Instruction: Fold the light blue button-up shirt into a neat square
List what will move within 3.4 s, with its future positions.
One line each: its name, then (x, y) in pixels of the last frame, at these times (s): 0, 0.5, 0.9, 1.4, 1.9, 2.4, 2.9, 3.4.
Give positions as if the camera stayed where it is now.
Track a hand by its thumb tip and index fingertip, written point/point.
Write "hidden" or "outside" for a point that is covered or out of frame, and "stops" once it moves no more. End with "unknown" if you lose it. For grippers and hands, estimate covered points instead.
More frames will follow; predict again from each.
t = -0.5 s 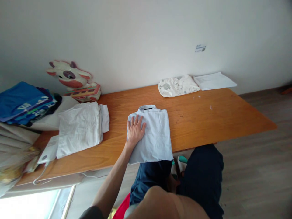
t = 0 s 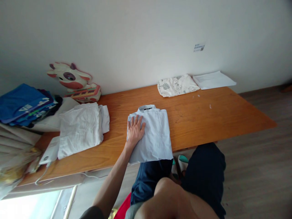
light blue button-up shirt: (150, 136) (150, 136) (150, 136) (150, 136) (150, 136) (149, 135) (156, 156) (159, 165)
left hand: (144, 124)/(142, 116) (144, 124)/(141, 116) (145, 123)/(142, 116) (146, 122)/(144, 115) (135, 128)/(130, 122) (132, 142)/(128, 137) (146, 174)/(146, 170) (141, 160)/(147, 161)

